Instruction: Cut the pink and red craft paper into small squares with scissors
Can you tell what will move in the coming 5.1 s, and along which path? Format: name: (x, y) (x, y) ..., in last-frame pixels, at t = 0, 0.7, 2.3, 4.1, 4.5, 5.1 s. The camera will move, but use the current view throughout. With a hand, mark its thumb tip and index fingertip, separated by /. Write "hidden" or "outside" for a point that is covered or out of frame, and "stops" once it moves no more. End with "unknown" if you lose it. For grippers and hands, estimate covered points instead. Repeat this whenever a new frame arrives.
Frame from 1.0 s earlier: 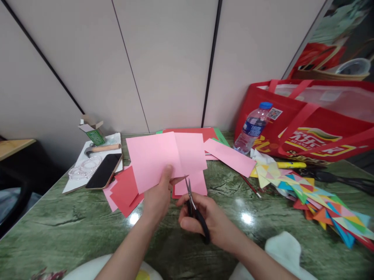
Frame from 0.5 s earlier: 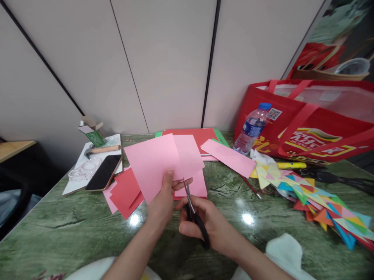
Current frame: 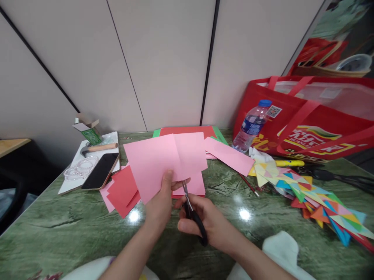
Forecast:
black-handled scissors: (191, 212) (198, 209) (198, 206) stops
pink paper sheet: (165, 162) (176, 167) (177, 166) hidden (177, 166) (177, 166)
left hand: (173, 169)/(177, 171) (180, 173)/(186, 184) (180, 174)/(178, 174) unknown
right hand: (177, 230)/(177, 211) (184, 231)/(182, 205) (182, 223)/(182, 204) (181, 218)/(183, 203) stops

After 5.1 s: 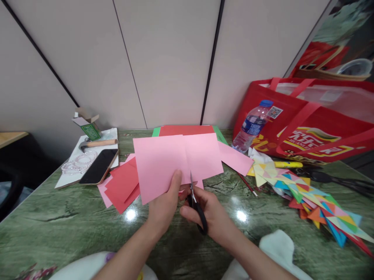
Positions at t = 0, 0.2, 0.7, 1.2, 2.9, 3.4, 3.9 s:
pink paper sheet: (176, 163) (176, 163) (177, 163) (177, 163) hidden (182, 168) (182, 168)
right hand: (178, 214)/(182, 201) (178, 213)/(181, 202) (178, 208)/(181, 202) (177, 209)/(182, 202) (178, 209)/(184, 199) stops

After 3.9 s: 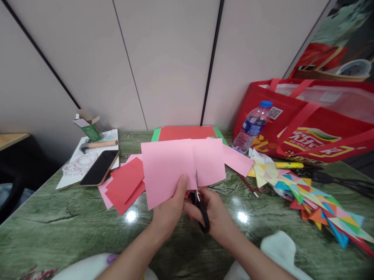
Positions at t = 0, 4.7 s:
pink paper sheet: (182, 169) (190, 169)
left hand: (183, 176)/(180, 174) (189, 178)/(195, 201)

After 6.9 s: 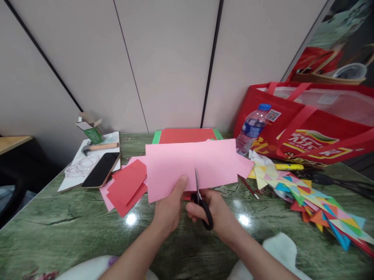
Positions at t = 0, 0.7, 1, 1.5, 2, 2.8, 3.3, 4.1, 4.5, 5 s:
black-handled scissors: (200, 200) (215, 183) (218, 182) (221, 181) (225, 179) (217, 183) (196, 189) (194, 190) (194, 190) (196, 187)
pink paper sheet: (190, 167) (154, 158) (158, 159) (155, 159) (164, 161) (183, 180) (138, 173) (140, 179) stops
pink paper square: hidden (176, 162) (191, 176) (191, 181) (198, 175) (204, 191) (152, 181) (155, 171) stops
left hand: (186, 177)/(185, 175) (155, 163)/(155, 159) (169, 168)/(169, 166) (160, 162)/(159, 158) (167, 164)/(165, 160) (184, 181)/(180, 174) (136, 170)/(115, 155) (174, 180)/(175, 175) (172, 178)/(172, 174) (172, 176)/(172, 174)
right hand: (183, 206)/(185, 202) (205, 176)/(204, 178) (205, 178)/(206, 173) (205, 179)/(211, 175) (210, 177)/(216, 174) (202, 181)/(206, 175) (194, 196)/(193, 186) (196, 195)/(190, 188) (196, 195)/(190, 188) (197, 191)/(191, 186)

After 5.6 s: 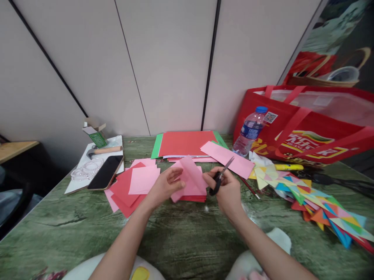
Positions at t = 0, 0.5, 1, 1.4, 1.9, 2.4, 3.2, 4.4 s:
black-handled scissors: (220, 176) (225, 181) (218, 181) (228, 178) (190, 207) (192, 203) stops
creased pink paper sheet: (188, 178) (191, 180) (173, 167) (182, 162) (164, 160) (174, 165) stops
left hand: (188, 184)/(184, 171) (191, 192)/(191, 167) (169, 167)/(161, 159) (184, 173)/(177, 165) (170, 166)/(166, 160) (181, 173)/(177, 174) (182, 175)/(180, 177) (182, 177)/(179, 179)
right hand: (204, 176)/(212, 173) (207, 183)/(212, 173) (203, 180)/(210, 177) (213, 173)/(220, 171) (181, 233)/(181, 211) (180, 217)/(180, 201) (181, 221)/(182, 204) (180, 215)/(187, 206)

